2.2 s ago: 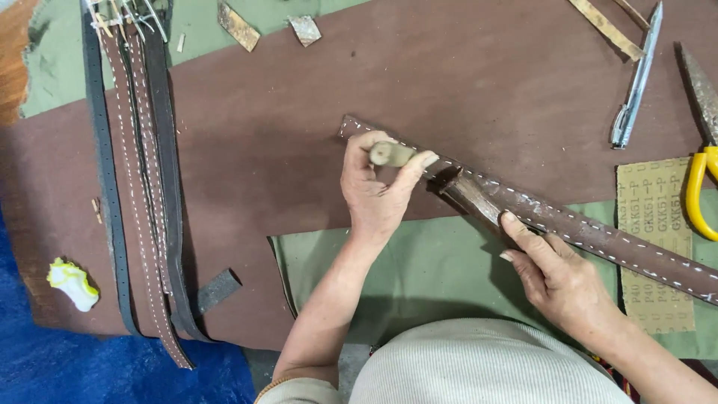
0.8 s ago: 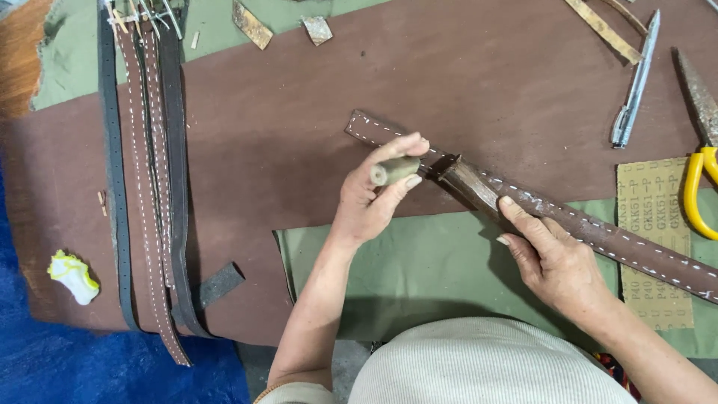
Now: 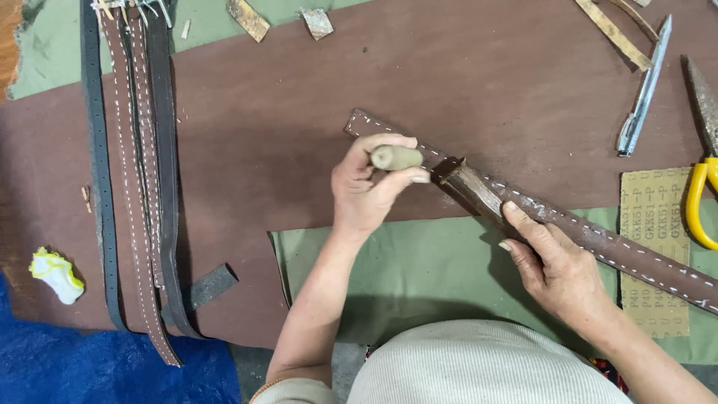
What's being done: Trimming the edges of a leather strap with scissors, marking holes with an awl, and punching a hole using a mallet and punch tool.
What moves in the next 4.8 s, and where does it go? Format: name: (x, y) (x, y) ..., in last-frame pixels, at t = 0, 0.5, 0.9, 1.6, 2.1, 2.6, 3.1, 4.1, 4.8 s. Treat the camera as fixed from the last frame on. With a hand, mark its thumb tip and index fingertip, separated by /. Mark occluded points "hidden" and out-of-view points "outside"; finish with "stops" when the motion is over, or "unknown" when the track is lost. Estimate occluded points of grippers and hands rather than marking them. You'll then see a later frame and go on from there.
wooden-handled awl: (402, 159) (389, 154) (409, 161) (395, 155) (409, 175) (380, 152) (408, 164) (418, 167) (395, 155)
rusty metal mallet: (495, 209) (495, 209) (495, 207) (494, 208) (488, 206) (486, 207) (487, 207) (482, 201) (489, 204)
left hand: (421, 168)/(401, 150) (416, 160)/(383, 142) (419, 170)/(419, 141) (417, 162)/(387, 141) (438, 185)/(406, 160) (383, 159)/(368, 126) (444, 171)/(409, 152) (450, 180)/(416, 153) (422, 164)/(406, 163)
right hand: (511, 249)/(513, 208) (511, 249)/(512, 209) (511, 247)/(512, 209) (510, 248)/(511, 209) (501, 245)/(500, 208) (500, 246)/(499, 209) (501, 246)/(500, 209) (496, 240)/(495, 201) (500, 242)/(503, 200)

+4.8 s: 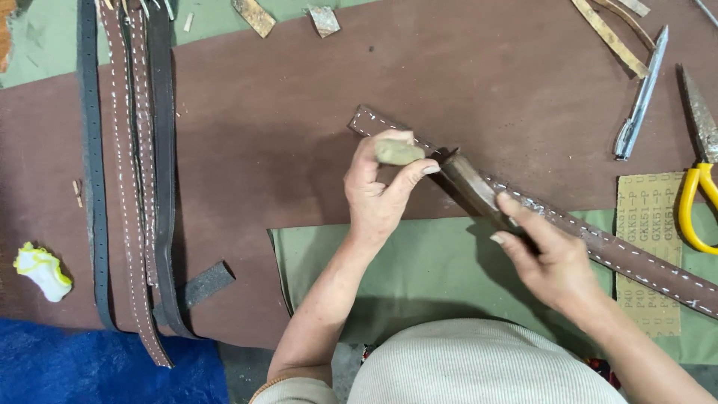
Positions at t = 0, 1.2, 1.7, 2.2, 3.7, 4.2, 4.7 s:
wooden-handled awl: (405, 153) (490, 200) (496, 179) (478, 201) (489, 208) (489, 204) (496, 220)
rusty metal mallet: (494, 204) (589, 161) stops
brown stitched leather strap: (536, 210) (536, 210) (536, 210) (536, 210) (524, 208) (525, 210) (520, 206)
left hand: (431, 162)/(415, 161) (444, 172)/(426, 148) (443, 171)/(430, 154) (443, 171)/(432, 151) (421, 175)/(411, 175) (430, 171)/(429, 188) (432, 175)/(428, 191)
right hand: (502, 243)/(507, 201) (499, 228)/(514, 203) (514, 199)/(521, 191) (483, 216)/(474, 187) (501, 208)/(491, 201) (495, 224)/(489, 204) (510, 227)/(498, 215)

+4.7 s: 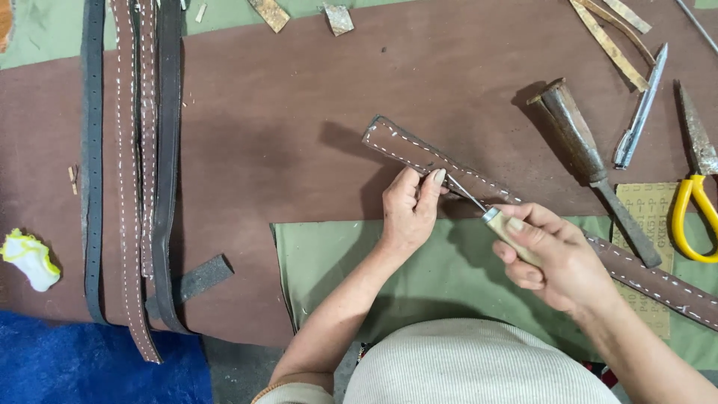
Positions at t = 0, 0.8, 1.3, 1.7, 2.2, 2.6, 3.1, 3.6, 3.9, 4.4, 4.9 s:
wooden-handled awl: (498, 221) (489, 216) (488, 222) (498, 221) (493, 229) (495, 217) (507, 212) (499, 233) (517, 224) (501, 200) (500, 200)
left hand: (439, 174)/(433, 190) (438, 168)/(440, 176) (438, 166)/(440, 181) (440, 168)/(437, 185) (439, 168)/(443, 186) (443, 179)/(440, 186) (447, 179)/(435, 195) (438, 173)/(432, 184) stops
right hand: (511, 228)/(500, 216) (497, 226)/(492, 218) (496, 231)/(483, 226) (501, 236)/(500, 214) (501, 225)/(476, 231) (503, 228)/(493, 221) (502, 228)/(516, 203) (516, 235)/(493, 257) (536, 230)/(525, 226) (505, 216)/(510, 197) (503, 212)/(507, 196)

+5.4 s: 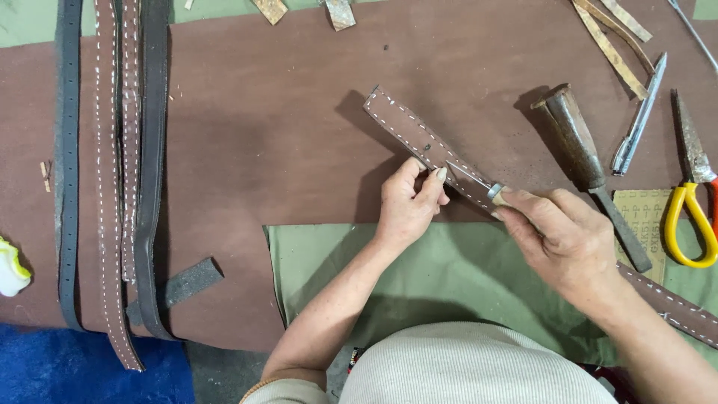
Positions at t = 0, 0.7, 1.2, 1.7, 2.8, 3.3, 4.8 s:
wooden-handled awl: (498, 195) (486, 178) (459, 157) (433, 137) (458, 151) (452, 163) (467, 175)
rusty metal mallet: (589, 174) (589, 174) (589, 174) (589, 174) (617, 163) (608, 140) (610, 150)
brown stitched leather strap: (521, 219) (496, 202) (538, 233) stops
left hand: (441, 170)/(438, 181) (434, 176)/(410, 170) (466, 180)/(445, 108) (454, 159)/(450, 128) (459, 172)/(451, 163) (461, 181)/(462, 159) (464, 185)/(468, 161)
right hand: (505, 209)/(507, 192) (491, 191)/(495, 184) (477, 152)/(472, 138) (520, 177)/(548, 117) (613, 253)/(675, 186) (601, 165)/(626, 122) (477, 218)/(489, 153)

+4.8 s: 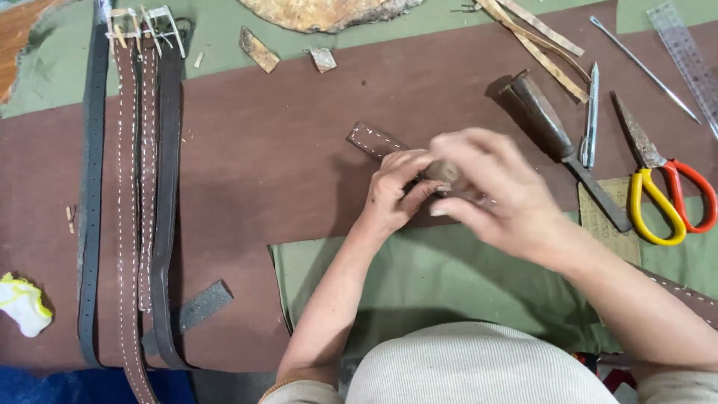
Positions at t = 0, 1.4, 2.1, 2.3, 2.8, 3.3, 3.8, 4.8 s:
wooden-handled awl: (439, 173) (461, 119) (475, 194) (446, 220) (485, 150) (442, 134) (443, 216) (476, 196)
left hand: (437, 182)/(438, 161) (415, 158)/(416, 158) (424, 180)/(423, 158) stops
right hand: (445, 202)/(446, 146) (463, 101)/(481, 82) (471, 213)/(470, 191) (464, 249)/(448, 247) (485, 149)/(491, 143) (424, 158)/(429, 145) (445, 253)/(441, 252) (483, 219)/(478, 206)

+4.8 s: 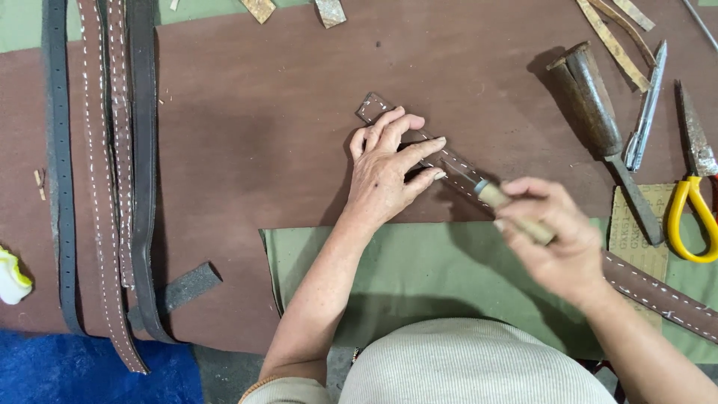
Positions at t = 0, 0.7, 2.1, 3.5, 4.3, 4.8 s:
wooden-handled awl: (498, 200) (520, 188) (502, 186) (431, 147) (443, 154) (438, 146)
rusty metal mallet: (606, 144) (606, 144) (606, 144) (601, 139) outside (597, 116)
left hand: (438, 170)/(442, 146) (439, 169)/(442, 145) (438, 171)/(439, 145) (455, 169)/(450, 141) (455, 176)/(456, 153) (453, 169)/(450, 147)
right hand: (503, 227)/(500, 214) (527, 206)/(539, 189) (505, 203)/(512, 184) (582, 150)/(617, 141) outside (578, 142)/(609, 76)

